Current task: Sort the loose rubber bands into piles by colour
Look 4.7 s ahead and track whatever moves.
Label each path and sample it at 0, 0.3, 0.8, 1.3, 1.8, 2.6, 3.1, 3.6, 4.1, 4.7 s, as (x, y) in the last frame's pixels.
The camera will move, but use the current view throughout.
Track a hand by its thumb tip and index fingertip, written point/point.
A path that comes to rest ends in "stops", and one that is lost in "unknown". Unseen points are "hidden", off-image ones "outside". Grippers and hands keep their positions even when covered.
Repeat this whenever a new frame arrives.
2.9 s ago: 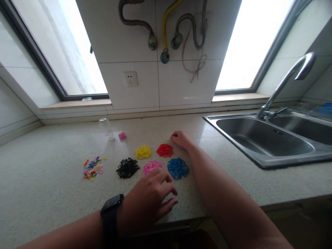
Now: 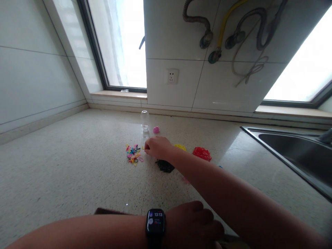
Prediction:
light pink rubber band: (145, 150) (156, 145) (194, 146) (194, 150) (193, 149) (194, 150) (186, 166) (185, 167) hidden hidden
left hand: (222, 247)/(209, 234) (223, 248)/(208, 240) (221, 244)/(207, 241) (219, 246)/(208, 244) (219, 246)/(208, 246) (219, 247)/(208, 246) (219, 246)/(208, 246) (221, 245)/(208, 245) (217, 246)/(207, 246) (217, 244)/(208, 247)
right hand: (147, 150)/(147, 150) (160, 146)/(160, 147) (197, 148)/(195, 149) (196, 153)/(194, 153) (197, 153)/(195, 154) (197, 154)/(195, 155) (190, 167)/(189, 168) (189, 166)/(186, 168) (202, 146)/(198, 147) (205, 140)/(202, 142)

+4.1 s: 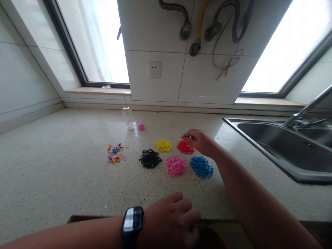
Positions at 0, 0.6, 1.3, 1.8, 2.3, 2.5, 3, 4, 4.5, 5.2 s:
yellow rubber band: hidden hidden hidden hidden (107, 146) (108, 143) (131, 144) (157, 154) (163, 155) (169, 158)
pink rubber band: hidden hidden hidden hidden hidden hidden (131, 149) (182, 186) stops
left hand: (194, 230)/(185, 232) (194, 229)/(186, 233) (168, 177)/(172, 179) (106, 143)/(110, 141) (108, 146)/(108, 146) (106, 142)/(106, 142) (127, 145)/(127, 145) (157, 155)/(154, 156) (161, 153)/(159, 157) (165, 158)/(165, 157)
right hand: (184, 138)/(181, 139) (188, 133)/(186, 135) stops

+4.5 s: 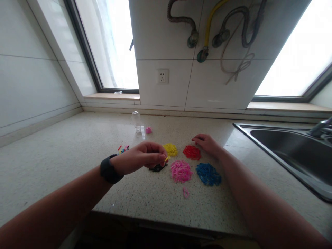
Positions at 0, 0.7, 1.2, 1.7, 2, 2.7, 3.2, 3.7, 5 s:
yellow rubber band: (168, 159) (173, 163) (165, 155) (167, 153) (169, 152) (167, 142) (168, 144) (165, 144) (165, 144)
left hand: (166, 158)/(164, 162) (170, 162)/(170, 162) (169, 160)/(176, 156) (170, 158)/(169, 156) (168, 149)/(171, 152) (165, 141)/(168, 140) (168, 141)/(167, 142) (164, 142)/(166, 143) (160, 143)/(166, 142)

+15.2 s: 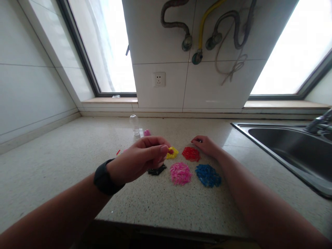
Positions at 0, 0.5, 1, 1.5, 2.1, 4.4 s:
yellow rubber band: (171, 150) (172, 149) (165, 147) (165, 149) hidden hidden
left hand: (169, 148)/(169, 152) (169, 147)/(168, 151) (165, 147)/(164, 147) (165, 148)/(164, 148) (170, 155)/(172, 156) outside
right hand: (193, 142)/(191, 143) (193, 142)/(191, 143) (192, 142)/(191, 143) (192, 142)/(191, 143) (192, 142)/(191, 143) (131, 153)/(131, 153)

